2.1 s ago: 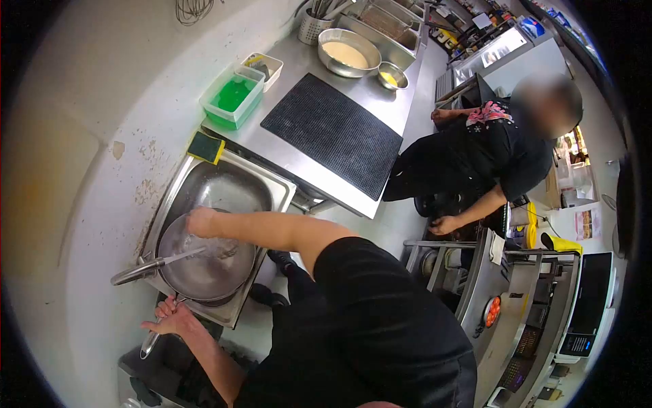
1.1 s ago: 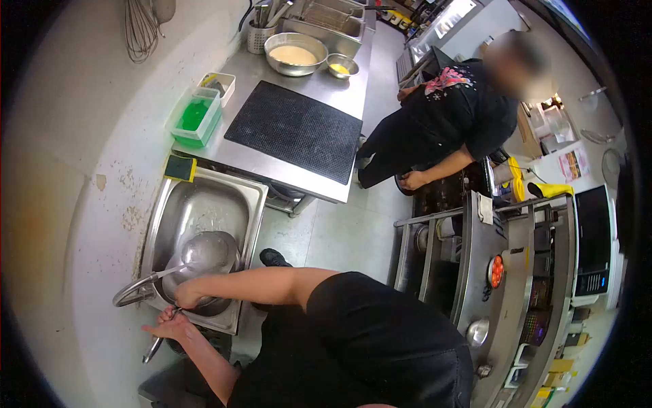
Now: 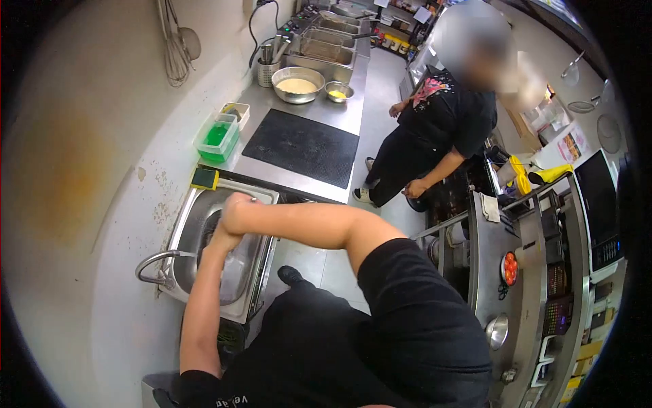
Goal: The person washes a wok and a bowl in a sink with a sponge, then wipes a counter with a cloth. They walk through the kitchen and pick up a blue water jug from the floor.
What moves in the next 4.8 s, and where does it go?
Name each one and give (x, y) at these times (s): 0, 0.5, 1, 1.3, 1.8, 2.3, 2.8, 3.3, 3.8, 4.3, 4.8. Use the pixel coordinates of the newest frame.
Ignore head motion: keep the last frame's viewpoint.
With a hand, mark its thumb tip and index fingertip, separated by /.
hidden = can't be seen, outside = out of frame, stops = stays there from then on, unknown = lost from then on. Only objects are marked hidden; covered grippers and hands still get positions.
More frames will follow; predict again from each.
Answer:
long-handled metal wok: (216, 237) (237, 219) (299, 139) (308, 142) (308, 147) (311, 142) (306, 132) stops
left hand: (245, 211)/(247, 202) (224, 222)/(217, 216) (197, 245)/(201, 245) (188, 237)/(197, 238) (203, 248)/(208, 251) (197, 245)/(201, 248) (200, 252)/(196, 255) (177, 259)/(172, 262) (164, 273)/(160, 268) (281, 264)/(274, 249) (285, 291)/(275, 279)
right hand: (244, 218)/(250, 211) (309, 172)/(306, 170) (362, 160)/(367, 157) (354, 165)/(362, 164) (343, 137)/(355, 131) (341, 131)/(349, 126) (235, 230)/(227, 228) (235, 247)/(234, 247) (431, 277)/(429, 275) (493, 331)/(483, 331) (495, 331)/(488, 326)

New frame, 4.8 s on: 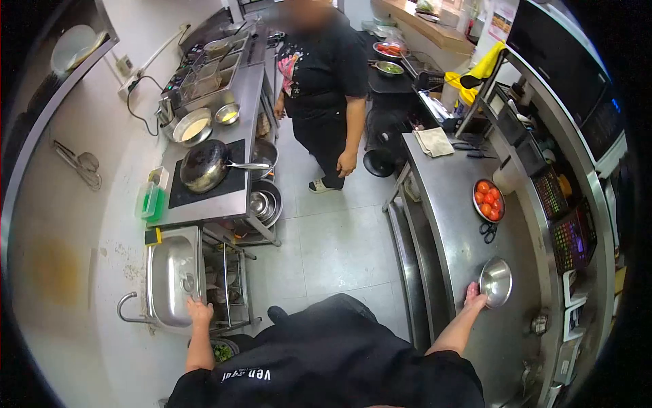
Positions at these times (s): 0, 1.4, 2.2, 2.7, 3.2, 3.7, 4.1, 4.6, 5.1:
empty stainless steel bowl: (495, 282) (354, 214) (154, 266) (150, 284) (150, 281) (148, 275) (142, 274) (148, 275) (154, 277)
yellow and green sponge: (153, 237) (153, 237) (153, 237) (153, 237) (153, 237) (153, 237) (146, 244) (137, 213) (168, 282)
left hand: (210, 303)/(200, 296) (173, 312)/(165, 308) (153, 302)/(143, 306) (143, 298)/(134, 308) (152, 302)/(149, 303) (151, 285)/(144, 279) (148, 288)/(143, 283) (148, 290)/(149, 291) (155, 293)/(156, 293)
right hand: (489, 286)/(480, 281) (352, 234)/(350, 231) (174, 270)/(180, 276) (166, 285)/(173, 290) (165, 281)/(171, 285) (152, 253)/(150, 238) (142, 238)/(139, 238) (132, 213)/(133, 212) (164, 287)/(161, 286)

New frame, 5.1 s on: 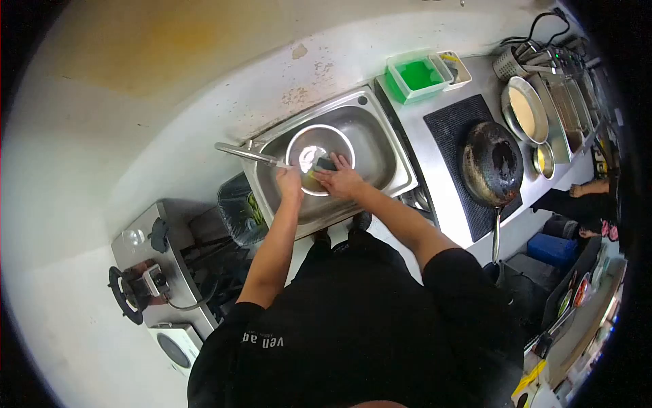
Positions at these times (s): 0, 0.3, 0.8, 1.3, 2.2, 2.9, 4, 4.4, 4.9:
empty stainless steel bowl: (320, 158) (308, 164) (308, 156) (304, 170) (315, 164) (303, 162) (316, 176) (298, 169) (305, 164)
yellow and green sponge: (322, 168) (315, 182) hidden hidden (329, 135) (334, 168) (338, 158) (325, 156) (291, 176)
left hand: (294, 160)/(294, 158) (286, 157)/(284, 152) (289, 155)/(288, 153) (287, 160)/(286, 159) (296, 141)/(298, 153) (280, 153)/(291, 153) (292, 166)/(289, 167) (282, 171)/(279, 167) (286, 159)/(288, 155)
right hand: (315, 181)/(310, 166) (317, 192)/(309, 178) (311, 187)/(303, 175) (293, 179)/(287, 169) (314, 140)/(329, 131) (333, 159)/(325, 160) (339, 144)/(328, 149) (325, 162)/(326, 148) (287, 180)/(285, 173)

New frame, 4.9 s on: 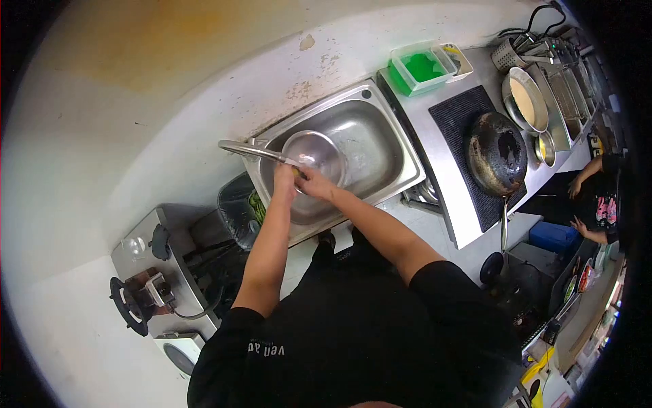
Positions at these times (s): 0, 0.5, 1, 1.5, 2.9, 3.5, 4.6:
empty stainless steel bowl: (312, 160) (300, 170) (313, 169) (323, 165) (314, 164) (321, 165) (392, 155)
yellow and green sponge: (297, 173) (345, 95) (364, 97) stops
left hand: (292, 156)/(294, 152) (297, 169)/(295, 153) (293, 162)/(291, 159) (305, 138)/(301, 135) (290, 160)/(288, 154) (294, 162)/(301, 160) (275, 140)/(279, 138)
right hand: (294, 178)/(291, 171) (345, 103)/(348, 93) (318, 174)/(320, 169) (345, 146)/(339, 148) (335, 178)/(325, 169) (314, 150)/(316, 146) (428, 146)/(426, 134)

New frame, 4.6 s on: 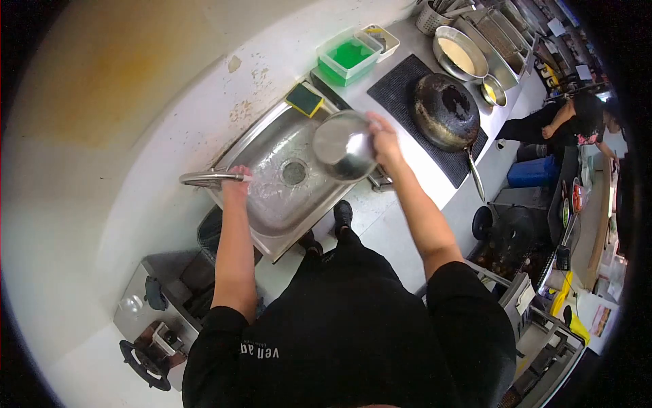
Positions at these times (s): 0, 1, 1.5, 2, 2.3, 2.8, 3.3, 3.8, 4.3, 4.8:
empty stainless steel bowl: (345, 146) (425, 88) stops
yellow and green sponge: (304, 100) (304, 100) (299, 79) (339, 50) (348, 52) (308, 141) (279, 145) (249, 162) (245, 169) (254, 197)
left hand: (233, 164)/(236, 162) (239, 206)/(228, 192) (233, 201)/(218, 191) stops
right hand: (373, 123)/(368, 113) (380, 75)/(384, 66) (305, 82)/(302, 69) (342, 45)/(345, 43) (347, 49)/(353, 44) (302, 149)/(305, 137) (286, 151)/(287, 144) (251, 161)/(258, 153) (248, 180)/(251, 167) (264, 199)/(258, 188)

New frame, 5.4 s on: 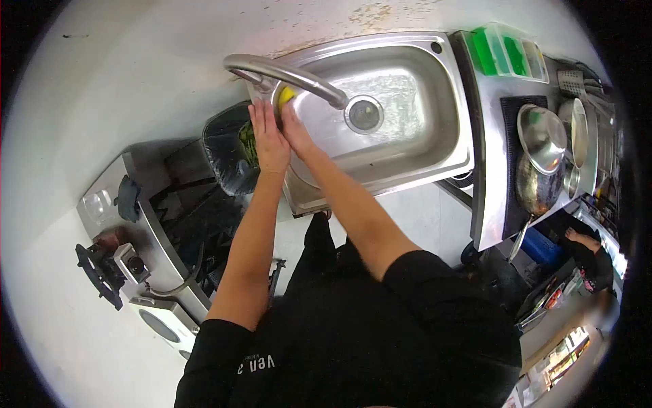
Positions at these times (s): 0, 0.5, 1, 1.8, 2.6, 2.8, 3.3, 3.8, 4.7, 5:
yellow and green sponge: (286, 98) (407, 145) (393, 166) (358, 148) (380, 111) (428, 139) (446, 58) (307, 57) (448, 153) (311, 134)
right hand: (288, 105)/(294, 93) (391, 161)/(396, 162) (399, 169)/(399, 167) (366, 143)/(368, 141) (390, 109)/(389, 107) (426, 125)/(426, 122) (447, 62)/(452, 51) (297, 59)/(301, 61) (422, 151)/(425, 147) (312, 133)/(310, 131)

